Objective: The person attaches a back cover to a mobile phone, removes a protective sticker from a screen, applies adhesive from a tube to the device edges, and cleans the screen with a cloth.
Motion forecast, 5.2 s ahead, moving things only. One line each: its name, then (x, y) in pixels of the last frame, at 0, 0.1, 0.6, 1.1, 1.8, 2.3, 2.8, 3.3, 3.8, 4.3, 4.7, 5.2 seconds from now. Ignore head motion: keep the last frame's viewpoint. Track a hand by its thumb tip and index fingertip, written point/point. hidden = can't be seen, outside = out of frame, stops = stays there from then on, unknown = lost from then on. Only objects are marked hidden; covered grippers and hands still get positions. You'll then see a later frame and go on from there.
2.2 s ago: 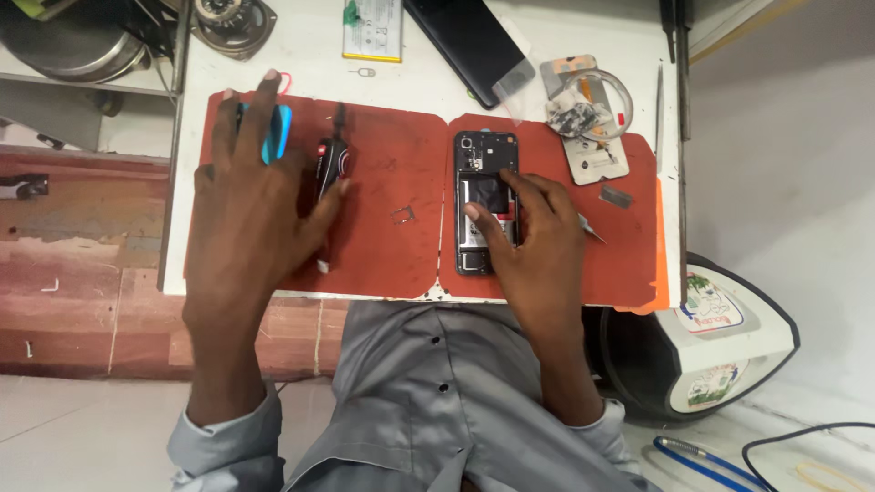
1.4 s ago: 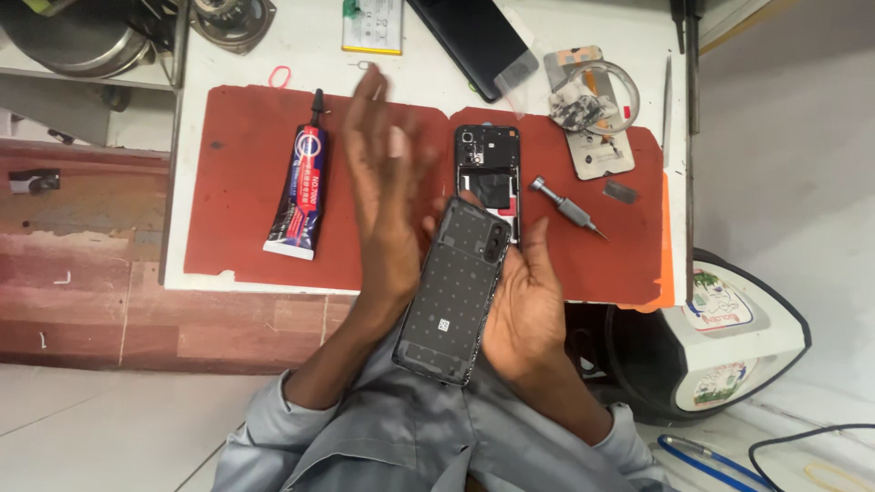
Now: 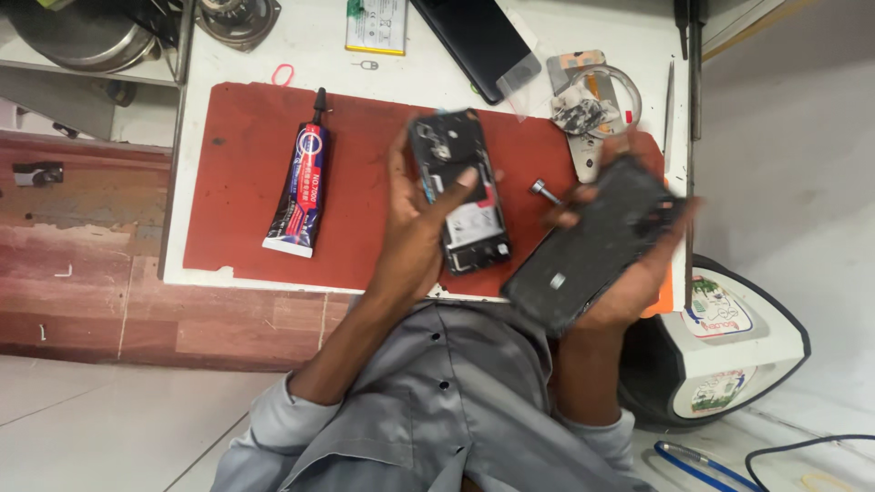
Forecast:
teal phone back cover: (596, 246) (634, 224) (577, 221) (498, 208) (457, 206) (460, 208) (461, 213) (453, 227) (459, 245) (449, 236) (434, 211) (436, 197)
teal-framed smartphone: (459, 191) (437, 179) (411, 188) (422, 186) (446, 203) (456, 208) (460, 213) (452, 227) (458, 245) (449, 236) (434, 211) (436, 197)
left hand: (470, 177)/(422, 115) (438, 161)/(401, 98) (333, 154)/(371, 89) (366, 197)/(409, 120) (376, 203)/(420, 134) (386, 208)/(410, 135) (402, 210)/(413, 140) (389, 171)/(429, 112) (441, 231)/(439, 176) (431, 221)/(422, 201) (416, 199)/(405, 172) (393, 186)/(378, 155)
right hand: (710, 208)/(642, 143) (760, 231)/(710, 138) (554, 269)/(675, 168) (458, 265)/(529, 180) (422, 256)/(477, 164) (424, 259)/(479, 168) (426, 256)/(479, 173) (460, 226)/(471, 174) (494, 228)/(510, 177) (494, 227)/(493, 200) (490, 231)/(487, 212) (507, 242)/(497, 207)

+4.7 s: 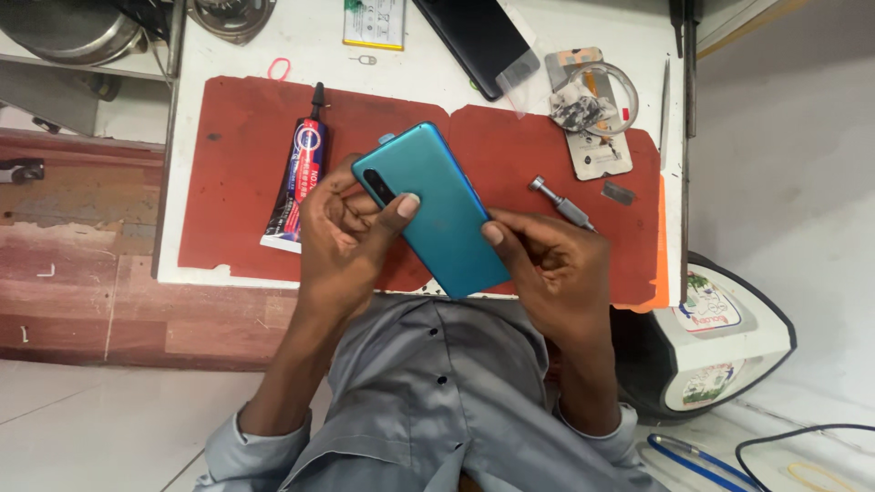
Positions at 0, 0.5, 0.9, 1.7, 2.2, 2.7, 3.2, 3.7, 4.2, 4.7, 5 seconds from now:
teal phone back cover: (435, 209) (436, 194) (427, 197) (460, 233) (489, 245) (501, 248) (510, 210) (509, 208) (508, 211) (469, 187) (463, 180)
teal-framed smartphone: (435, 209) (436, 194) (427, 197) (460, 233) (486, 245) (498, 248) (508, 210) (508, 208) (506, 211) (466, 187) (462, 180)
left hand: (417, 197)/(406, 169) (393, 183)/(377, 152) (385, 190)/(374, 158) (450, 236)/(434, 221) (447, 230)/(451, 120) (481, 205)/(472, 127) (506, 260)/(484, 166) (506, 231)/(472, 139) (500, 221)/(474, 130) (468, 171)/(448, 111) (459, 166)/(433, 107)
right hand: (491, 229)/(487, 210) (508, 240)/(498, 205) (510, 241)/(509, 211) (505, 248)/(510, 240) (526, 224)/(503, 259) (526, 218)/(501, 240) (544, 199)/(525, 230) (546, 204)/(527, 229) (535, 221)/(528, 193) (482, 265)/(488, 254) (478, 252)/(484, 242)

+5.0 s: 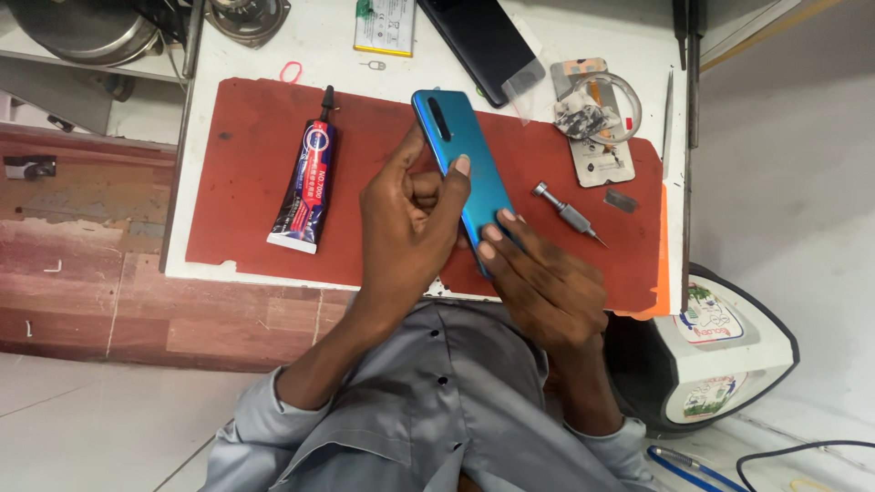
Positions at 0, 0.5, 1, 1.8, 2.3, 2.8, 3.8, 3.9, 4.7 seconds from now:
teal phone back cover: (468, 178) (464, 170) (444, 190) (453, 210) (431, 209) hidden hidden hidden hidden
teal-framed smartphone: (466, 178) (464, 170) (444, 190) (450, 210) (429, 209) (468, 229) (443, 186) (439, 186) (469, 235)
printed clear screen film: hidden hidden hidden hidden hidden (463, 229) (443, 186) (439, 186) (474, 235)
left hand: (464, 163)/(438, 105) (442, 179)/(408, 109) (441, 125)/(453, 111) (470, 157)/(479, 128) (421, 157)/(431, 123) (470, 242)/(461, 133) (422, 145)/(468, 127) (418, 148)/(462, 129) (417, 206)/(497, 124)
right hand: (481, 249)/(487, 238) (520, 233)/(500, 215) (479, 267)/(481, 223) (498, 244)/(488, 226) (492, 245)/(487, 216) (474, 312)/(432, 276) (471, 263)/(455, 253) (470, 263)/(456, 250) (514, 166)/(529, 145)

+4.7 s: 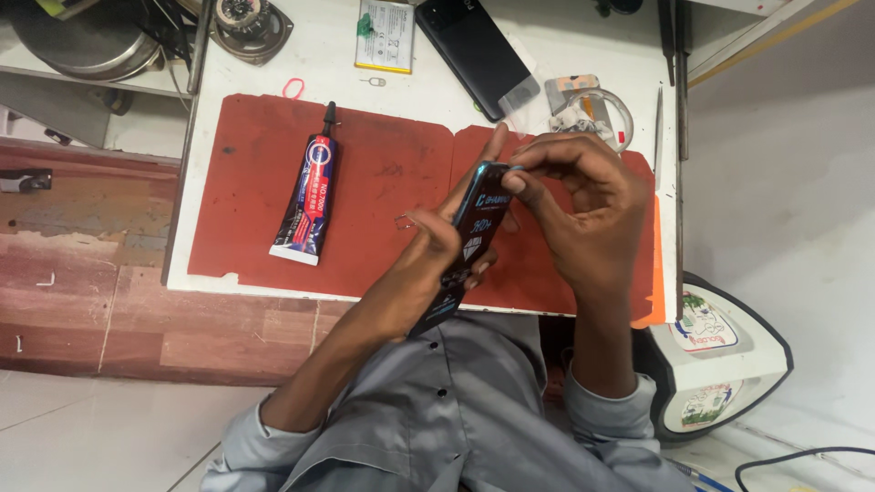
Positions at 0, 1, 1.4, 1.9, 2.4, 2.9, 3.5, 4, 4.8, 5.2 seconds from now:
teal-framed smartphone: (465, 246) (446, 207) (404, 172) (301, 177) (319, 209) (381, 248) (385, 246) (388, 247) (369, 245) (415, 264)
printed clear screen film: (469, 246) (450, 247) (452, 291) (560, 222) (454, 224) (454, 209) (459, 210) (460, 210) (454, 205) (498, 183)
left hand: (414, 217)/(491, 138) (387, 160)/(478, 179) (332, 113)/(430, 109) (207, 131)/(312, 110) (241, 160)/(353, 143) (335, 188)/(419, 169) (344, 182)/(425, 168) (354, 184)/(430, 173) (323, 176)/(423, 196) (368, 195)/(462, 245)
right hand: (507, 178)/(522, 158) (494, 260)/(498, 277) (502, 335)/(517, 326) (669, 209)/(688, 215) (474, 247)/(475, 236) (474, 187)/(481, 173) (473, 178)/(479, 165) (475, 175)/(478, 166) (462, 237)/(470, 212) (536, 186)/(515, 192)

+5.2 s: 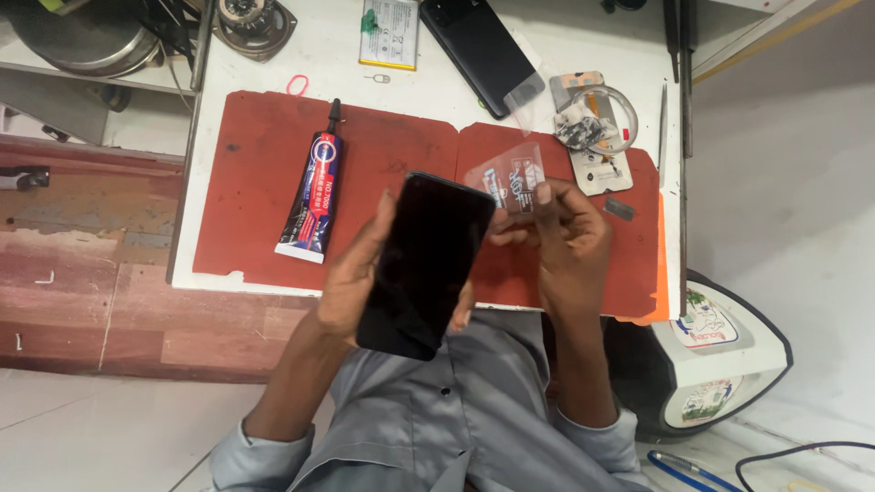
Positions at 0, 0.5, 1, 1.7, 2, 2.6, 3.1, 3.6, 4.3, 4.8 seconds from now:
teal-framed smartphone: (424, 265) (420, 266) (421, 272) (430, 285) (434, 285) (437, 281) (420, 242) (346, 209) (331, 204) (333, 198)
printed clear screen film: (506, 184) (507, 207) (507, 221) (509, 245) (518, 246) (521, 245) hidden hidden hidden hidden
small SIM card tray: (413, 219) (413, 219) (413, 219) (413, 219) (413, 219) (413, 219) (413, 219) (413, 219) (413, 219) (446, 201)
white trash bin swing lid: (718, 351) (718, 351) (718, 351) (718, 351) (718, 351) (718, 351) (718, 351) (742, 400) (730, 356) (730, 356)
left hand: (378, 196)/(471, 247) (379, 201)/(464, 243) (390, 206)/(459, 262) (419, 226)/(454, 299) (424, 223)/(460, 297) (425, 216)/(467, 295) (375, 168)/(477, 174) (273, 153)/(373, 132) (257, 156)/(352, 125) (331, 171)/(354, 121)
right hand: (544, 188)/(522, 194) (521, 215)/(520, 209) (519, 225)/(515, 207) (530, 206)/(524, 203) (515, 224)/(514, 213) (547, 249)/(536, 230) (827, 284)/(828, 275) (649, 289)/(661, 283) (494, 221)/(497, 198) (440, 218)/(422, 199)

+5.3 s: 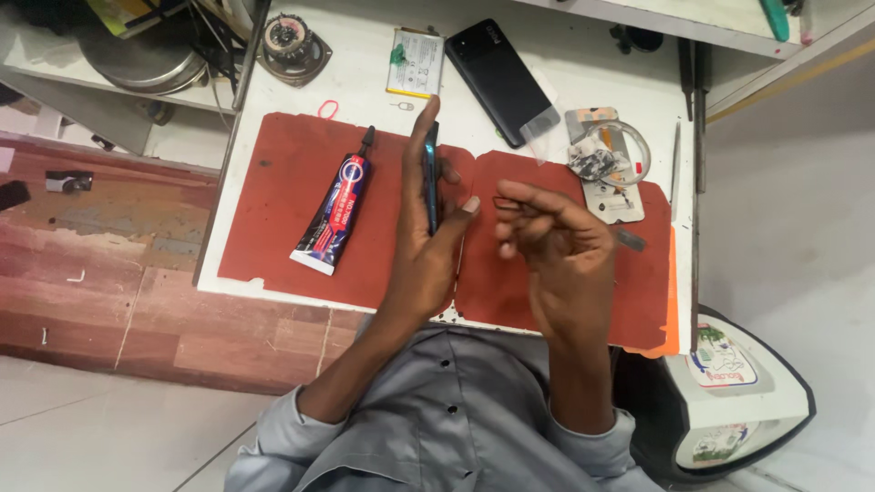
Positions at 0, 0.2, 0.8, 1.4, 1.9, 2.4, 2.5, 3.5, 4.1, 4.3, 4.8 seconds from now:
teal phone back cover: (436, 178) (459, 181) (481, 183) (486, 186) (485, 188) (490, 190) (492, 190) (500, 202) (495, 210) hidden hidden
teal-framed smartphone: (432, 178) (456, 184) (477, 186) (480, 188) (479, 190) (483, 191) (485, 191) (496, 202) (493, 210) (480, 202) (482, 203)
left hand: (483, 209)/(433, 109) (501, 203)/(454, 117) (493, 208)/(478, 123) (490, 210)/(479, 120) (494, 205)/(476, 124) (510, 199)/(479, 126) (511, 200)/(482, 131) (497, 228)/(512, 148) (505, 230)/(511, 145) (505, 229)/(496, 130) (511, 224)/(489, 122)
right hand: (522, 217)/(516, 185) (525, 208)/(508, 194) (515, 200)/(521, 179) (528, 205)/(534, 174) (519, 213)/(528, 182) (518, 210)/(533, 181) (516, 209)/(534, 181) (506, 219)/(517, 143) (497, 215)/(504, 147) (507, 193)/(501, 145) (492, 204)/(502, 144)

